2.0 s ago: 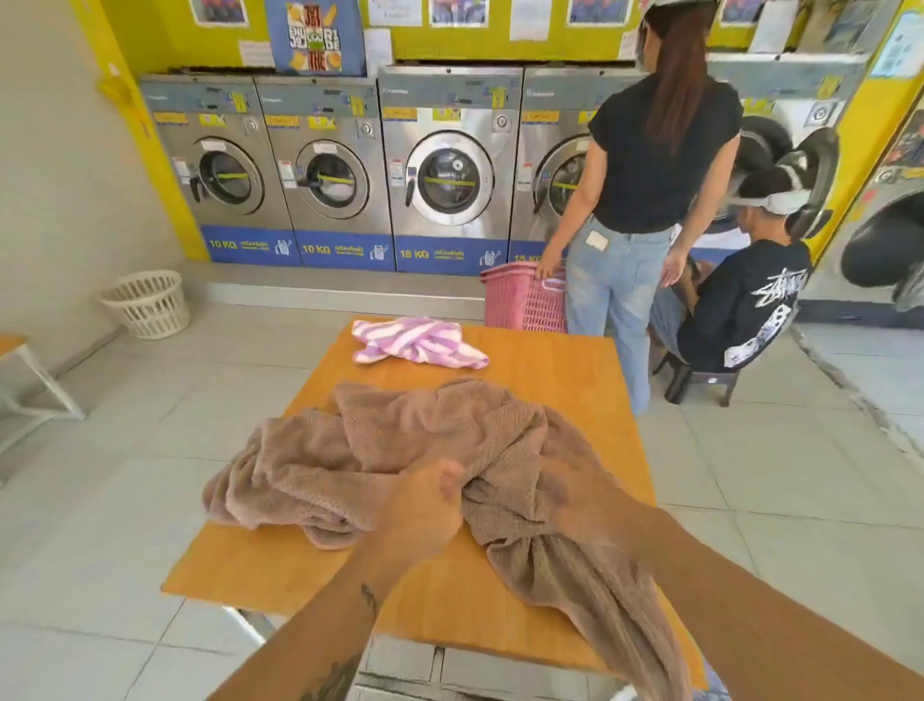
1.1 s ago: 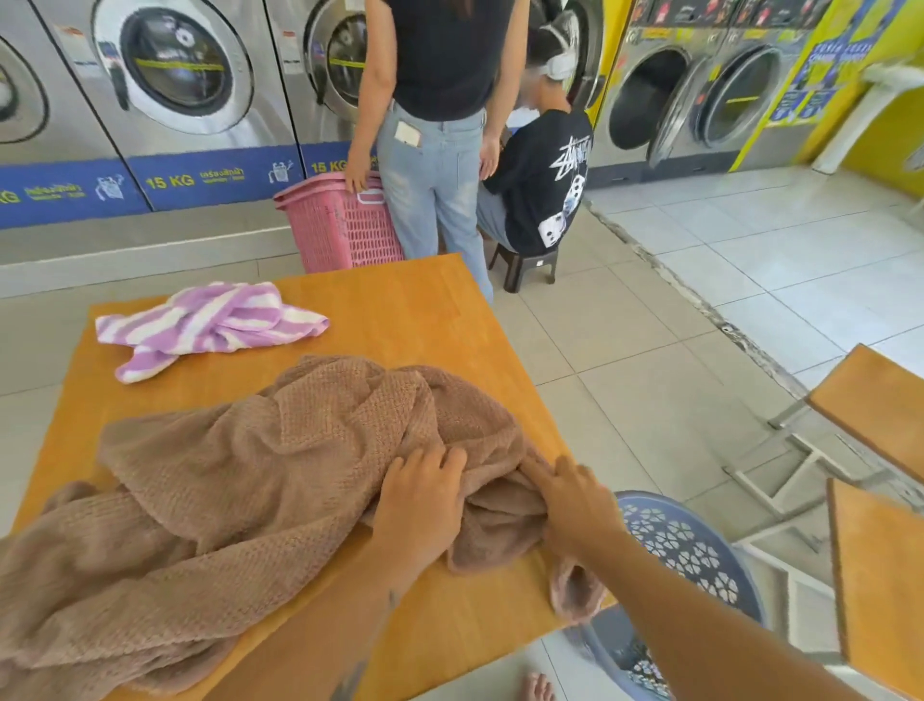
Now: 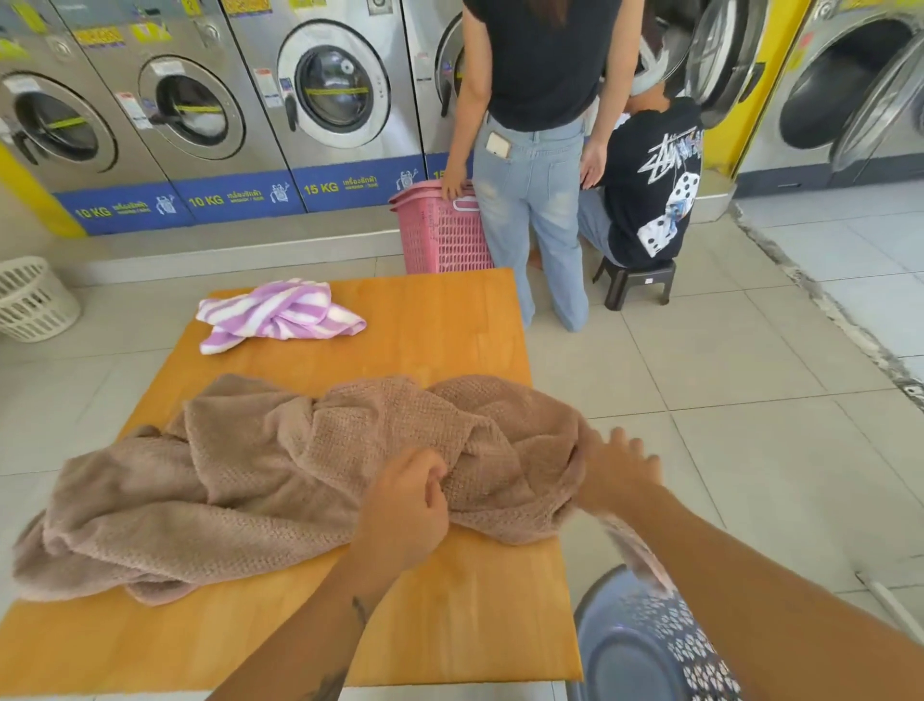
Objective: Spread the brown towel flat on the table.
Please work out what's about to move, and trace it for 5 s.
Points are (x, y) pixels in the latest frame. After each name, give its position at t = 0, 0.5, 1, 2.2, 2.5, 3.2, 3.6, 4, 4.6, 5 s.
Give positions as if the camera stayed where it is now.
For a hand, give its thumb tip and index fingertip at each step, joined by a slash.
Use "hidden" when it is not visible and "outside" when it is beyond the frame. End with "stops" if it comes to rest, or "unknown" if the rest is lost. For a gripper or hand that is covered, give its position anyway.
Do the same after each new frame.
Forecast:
brown towel: (325, 470) (305, 476) (274, 481) (296, 463) (153, 509) (174, 492) (165, 473) (257, 476) (210, 509) (205, 544)
left hand: (433, 480)/(445, 477) (333, 551)/(343, 521) (177, 524)/(181, 528) (87, 498)/(100, 475) outside (49, 537)/(82, 508) (23, 515)/(29, 511) (95, 570)/(131, 509) outside outside/(8, 670)
right hand: (581, 487)/(590, 439) (481, 484)/(478, 433) (336, 542)/(323, 477) (182, 468)/(184, 443) (106, 378)/(100, 348) (86, 518)/(117, 487) (143, 502)/(147, 481) (206, 568)/(225, 520) (250, 501)/(228, 512) (239, 600)/(231, 585)

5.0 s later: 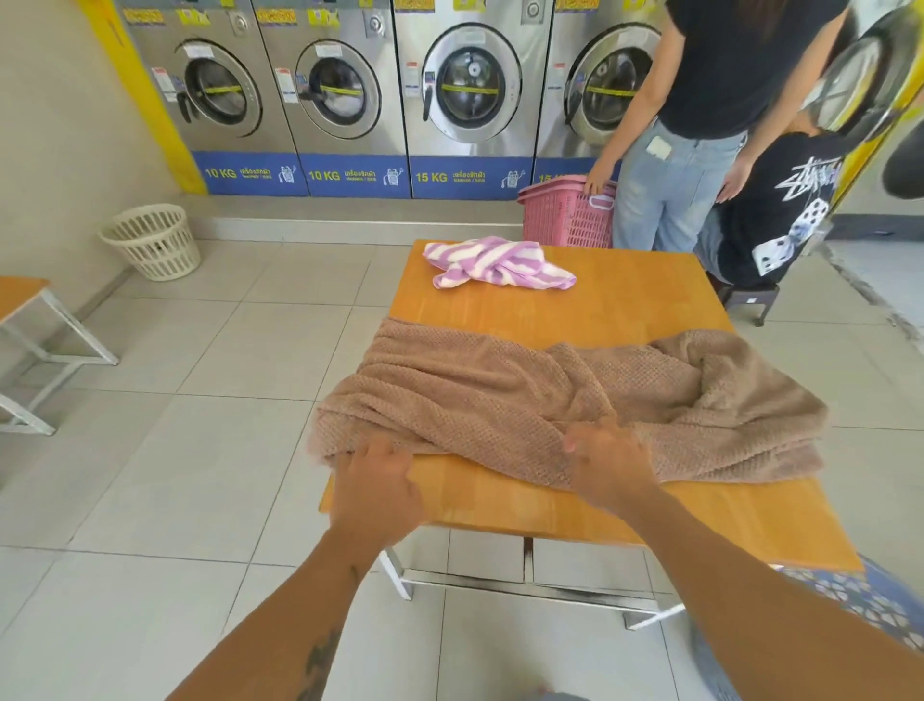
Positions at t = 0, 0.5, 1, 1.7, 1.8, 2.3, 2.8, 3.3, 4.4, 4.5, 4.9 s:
brown towel: (563, 408) (579, 397) (580, 381) (569, 430) (564, 432) (565, 480) (572, 476) (581, 434) (541, 378) (555, 369) (613, 372)
left hand: (400, 489)/(400, 482) (497, 480)/(506, 435) (510, 432)/(516, 396) (490, 439)/(505, 418) (479, 453)/(504, 431) (487, 471)/(491, 484) (542, 425)/(551, 421) (521, 381)/(518, 375) (645, 354)/(645, 342) (668, 345)/(668, 337) (735, 382)/(732, 361)
right hand: (581, 458)/(563, 449) (623, 464)/(602, 441) (670, 400)/(657, 395) (594, 495)/(584, 456) (591, 513)/(583, 465) (642, 473)/(623, 473) (620, 444)/(606, 417) (642, 330)/(629, 318) (687, 343)/(687, 342) (720, 324)/(723, 324) (819, 346)/(827, 335)

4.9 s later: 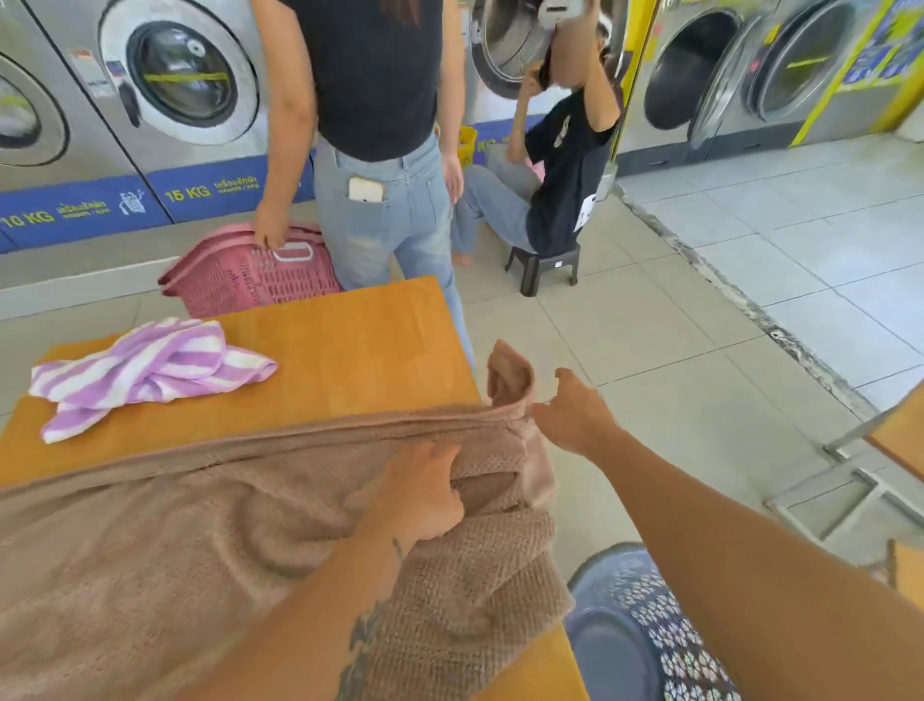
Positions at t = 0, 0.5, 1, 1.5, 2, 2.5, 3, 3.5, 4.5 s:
brown towel: (282, 542) (268, 564) (202, 665) outside (227, 626) (218, 655) (199, 670) (195, 679) outside
left hand: (454, 486)/(457, 445) (440, 490)/(455, 459) outside (290, 657)/(310, 660) (388, 696)/(390, 664) (344, 659)/(354, 662) outside outside outside
right hand: (533, 413)/(549, 383) (523, 493)/(514, 466) outside/(454, 644) (508, 592)/(510, 581) (514, 633)/(480, 577) (513, 557)/(496, 550) outside/(456, 665) outside outside

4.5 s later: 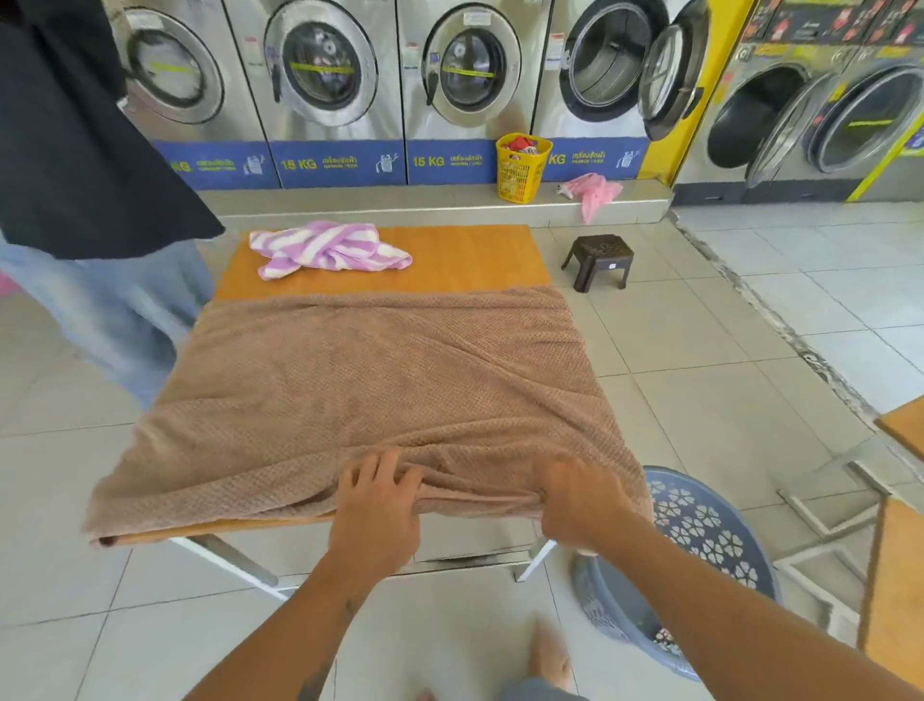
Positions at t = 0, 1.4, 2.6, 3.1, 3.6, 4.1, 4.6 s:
brown towel: (383, 405) (367, 384) (355, 387) (371, 400) (330, 404) (364, 399) (348, 395)
left hand: (403, 516)/(410, 490) (153, 458)/(160, 426) (102, 469)/(125, 455) (105, 535)/(98, 527) (89, 460)/(90, 445) (159, 385)/(159, 385) (170, 386)/(181, 377)
right hand: (558, 503)/(544, 478) (282, 433)/(274, 439) (272, 433)/(252, 440) (280, 475)/(261, 463) (225, 431)/(242, 418) (280, 407)/(283, 369) (300, 354)/(299, 322)

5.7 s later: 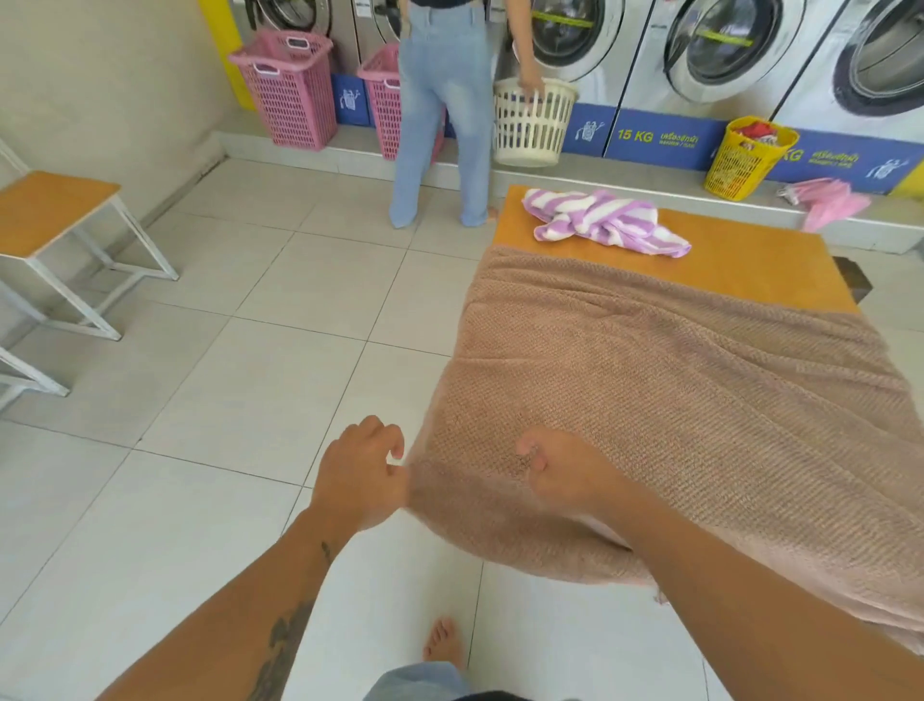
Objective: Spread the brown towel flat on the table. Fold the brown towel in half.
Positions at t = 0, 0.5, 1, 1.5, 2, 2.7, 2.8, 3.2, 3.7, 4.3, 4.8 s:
brown towel: (664, 419) (687, 427) (651, 392) (651, 367) (644, 358) (616, 328) (616, 324) (638, 340) (632, 345) (616, 342) (584, 317)
left hand: (390, 466)/(397, 458) (431, 435)/(440, 400) (446, 361)/(458, 357) (575, 327)/(590, 334) (560, 258)/(572, 263) (510, 240)/(528, 235) (534, 240)/(552, 241) (643, 259)/(664, 268) (640, 308)/(684, 294) (562, 298)/(587, 295) (479, 325)/(494, 325)
right hand: (543, 470)/(519, 456) (601, 495)/(573, 449) (558, 441)/(554, 402) (650, 425)/(652, 385) (619, 385)/(651, 387) (578, 341)/(589, 338) (578, 347)/(599, 347) (622, 377)/(656, 394) (603, 402)/(638, 407) (577, 448)/(621, 467) (494, 409)/(532, 418)

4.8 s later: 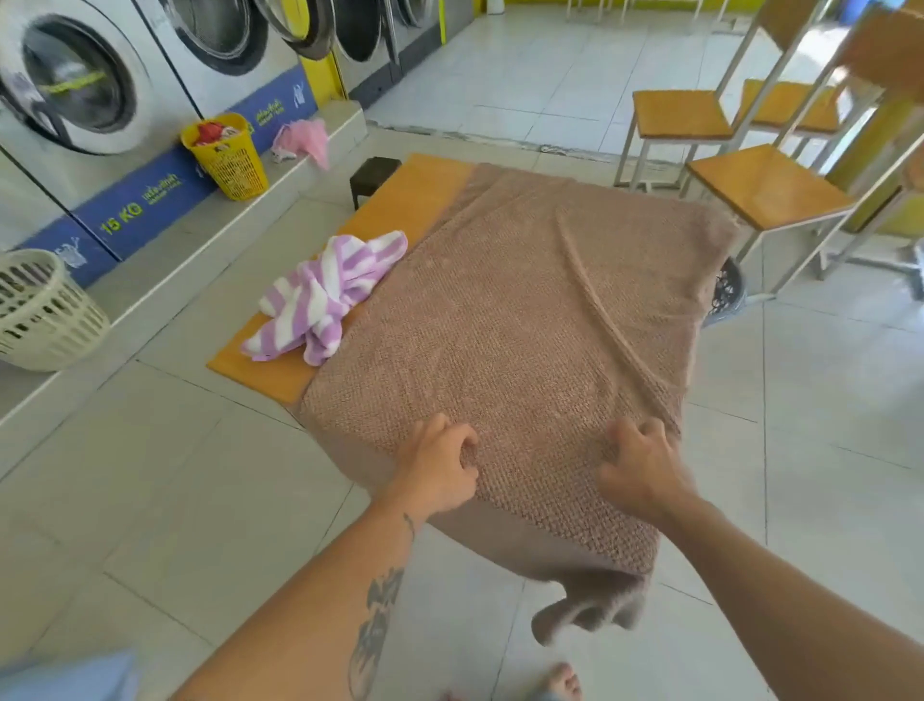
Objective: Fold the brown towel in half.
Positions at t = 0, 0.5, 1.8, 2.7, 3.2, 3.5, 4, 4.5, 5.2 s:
brown towel: (520, 347) (512, 365) (608, 359) (618, 354) (673, 322) (683, 320) (677, 329) (629, 328) (671, 272)
left hand: (474, 468)/(477, 449) (441, 477)/(444, 481) (627, 585)/(631, 594) (656, 564)/(603, 552) (607, 562)/(644, 567) (603, 571)/(599, 564) (554, 501)/(560, 491) (443, 545)/(463, 535) (549, 396)/(570, 386)
right hand: (610, 477)/(614, 439) (612, 510)/(594, 489) (737, 598)/(660, 556) (629, 464)/(622, 474) (661, 515)/(602, 474) (626, 473)/(608, 479) (612, 502)/(586, 471) (643, 370)/(642, 377) (639, 332)/(628, 336)

